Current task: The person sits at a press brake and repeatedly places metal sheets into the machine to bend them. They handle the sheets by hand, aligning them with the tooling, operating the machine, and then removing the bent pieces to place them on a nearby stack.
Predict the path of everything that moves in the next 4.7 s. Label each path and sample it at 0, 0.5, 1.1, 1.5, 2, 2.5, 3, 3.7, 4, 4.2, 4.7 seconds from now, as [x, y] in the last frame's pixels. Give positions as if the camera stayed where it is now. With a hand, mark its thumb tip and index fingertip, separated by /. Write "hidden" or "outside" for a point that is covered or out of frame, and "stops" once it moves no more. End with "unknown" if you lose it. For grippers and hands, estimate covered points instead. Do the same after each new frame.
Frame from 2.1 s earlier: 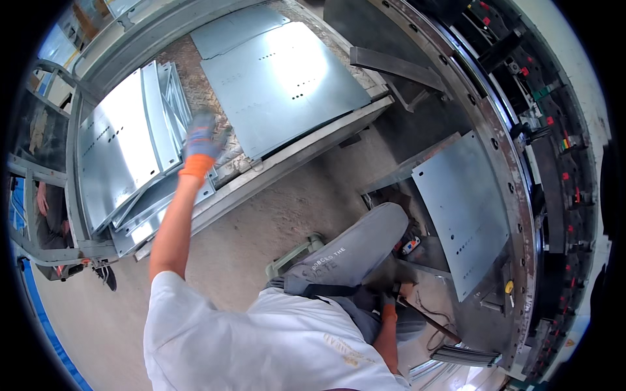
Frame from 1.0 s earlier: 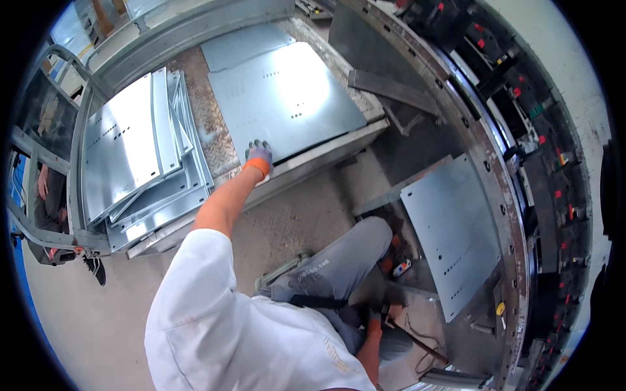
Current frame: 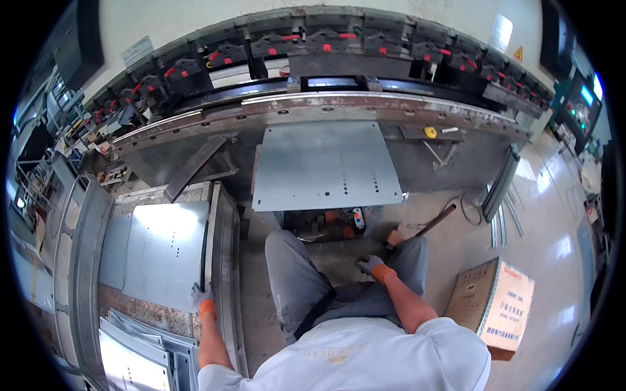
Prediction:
perforated galvanized metal sheet: [326, 164] [326, 164] [363, 201] [364, 197] [352, 142] [360, 138] [361, 139] [358, 139] [355, 140] [363, 135] [373, 61]
left hand: [211, 283]/[192, 282] [254, 210]/[259, 208] [328, 248]/[336, 247] [290, 219]/[294, 206] [314, 186]/[320, 178] [322, 175]/[326, 169] [321, 176]/[327, 172] [321, 178]/[326, 175] [319, 175]/[326, 172] [321, 166]/[325, 161] [269, 63]/[326, 59]
right hand: [355, 262]/[357, 259] [370, 224]/[363, 223] [387, 239]/[383, 235] [415, 242]/[410, 234] [434, 152]/[422, 147] [458, 161]/[430, 153] [436, 190]/[429, 183] [435, 191]/[430, 183] [433, 188]/[427, 179] [442, 191]/[430, 176] [430, 205]/[414, 199]

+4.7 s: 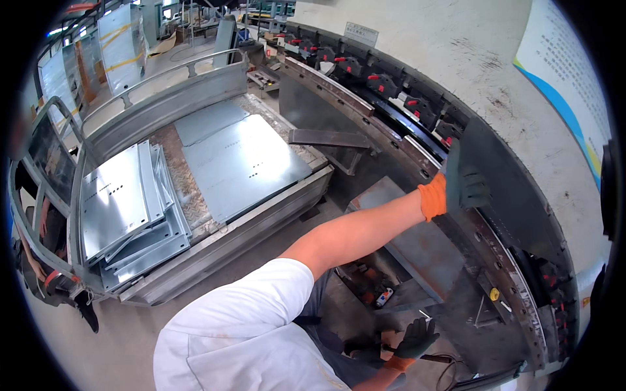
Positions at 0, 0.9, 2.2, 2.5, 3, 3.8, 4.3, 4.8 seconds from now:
perforated galvanized metal sheet: [509, 200] [497, 197] [473, 298] [473, 304] [457, 243] stops
left hand: [454, 136]/[486, 170] [473, 133]/[479, 130] [449, 272]/[454, 284] [438, 249]/[446, 246] [410, 223]/[416, 217] [417, 233]/[423, 234] stops
right hand: [438, 335]/[433, 320] [433, 322]/[430, 310] [431, 354]/[448, 355] [446, 382]/[458, 373] [484, 321]/[485, 308] [479, 316]/[482, 309] stops

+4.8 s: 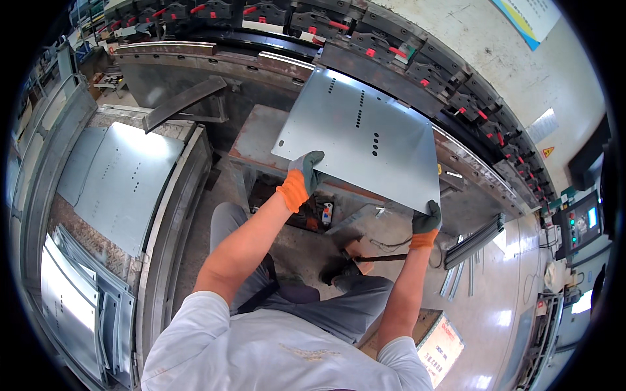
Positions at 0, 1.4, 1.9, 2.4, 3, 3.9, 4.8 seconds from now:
perforated galvanized metal sheet: [367, 136] [392, 91] [406, 94] [405, 91] [391, 163] [355, 179] [352, 152]
left hand: [317, 153]/[323, 152] [309, 38]/[335, 53] [308, 49]/[328, 58] [305, 47]/[325, 55] [310, 163]/[313, 161] [255, 193]/[260, 178] [271, 172]/[278, 165]
right hand: [432, 203]/[432, 193] [361, 270]/[354, 268] [361, 270]/[356, 267] [363, 267]/[353, 264] [355, 264]/[348, 253] [381, 254]/[386, 243] [395, 220]/[398, 214]

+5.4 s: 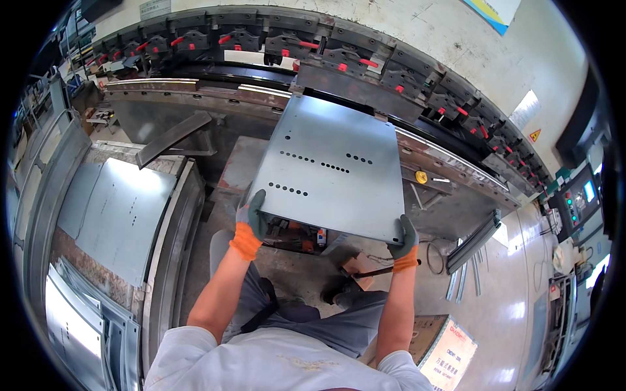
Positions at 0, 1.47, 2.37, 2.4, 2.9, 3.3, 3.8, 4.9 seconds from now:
perforated galvanized metal sheet: [337, 164] [366, 106] [377, 109] [370, 106] [373, 104] [365, 127] [351, 165] [338, 164]
left hand: [261, 193]/[266, 186] [241, 93]/[281, 101] [261, 64]/[293, 77] [258, 65]/[289, 76] [267, 66]/[294, 73] [259, 85]/[280, 91] [251, 173]/[259, 167] [267, 180]/[277, 176]
right hand: [392, 229]/[398, 219] [406, 254]/[390, 248] [358, 276]/[349, 271] [357, 275]/[347, 270] [359, 277]/[351, 274] [358, 277]/[349, 273] [338, 273]/[330, 260] [403, 222]/[398, 218]

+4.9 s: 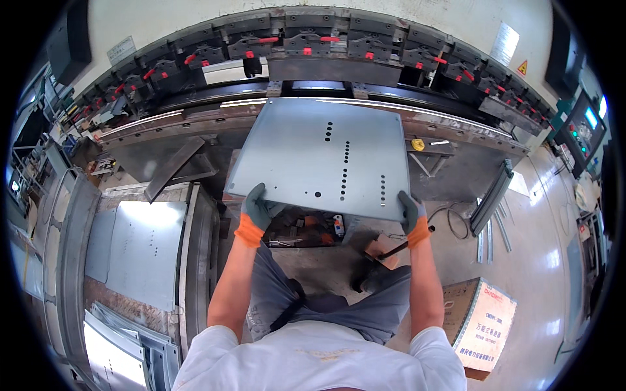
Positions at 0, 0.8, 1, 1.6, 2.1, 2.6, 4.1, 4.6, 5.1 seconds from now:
perforated galvanized metal sheet: [326, 154] [323, 139] [325, 139] [327, 139] [329, 140] [330, 140] [334, 119] [343, 91] [355, 88]
left hand: [261, 185]/[271, 179] [275, 172]/[284, 167] [277, 172]/[286, 167] [281, 172]/[289, 169] [283, 172]/[293, 169] [284, 171]/[292, 169] [272, 108]/[291, 109] [349, 107]/[334, 76] [318, 91]/[318, 69]
right hand: [402, 194]/[397, 192] [412, 168]/[407, 165] [412, 169]/[408, 165] [414, 170]/[412, 163] [417, 170]/[415, 164] [417, 170]/[415, 162] [454, 150]/[433, 142] [397, 247]/[388, 244] [367, 263]/[362, 264]

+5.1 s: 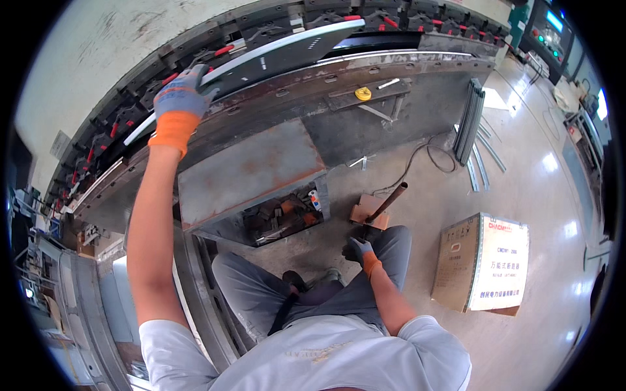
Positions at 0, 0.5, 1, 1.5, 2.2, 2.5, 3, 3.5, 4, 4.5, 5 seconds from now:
perforated galvanized metal sheet: [249, 68] [259, 63] [267, 79] [171, 141] outside outside outside outside outside outside outside
left hand: [210, 91]/[203, 68] [206, 94]/[201, 65] [213, 111]/[214, 84] [149, 161]/[130, 139] unknown
right hand: [351, 237]/[347, 239] [346, 237]/[344, 236] [348, 236]/[346, 236] [351, 237]/[346, 238] [304, 245]/[305, 247] [327, 253]/[323, 248] [316, 257]/[317, 254] [303, 255]/[305, 253] [314, 261]/[315, 260] [326, 260]/[332, 253] [324, 258]/[331, 251]

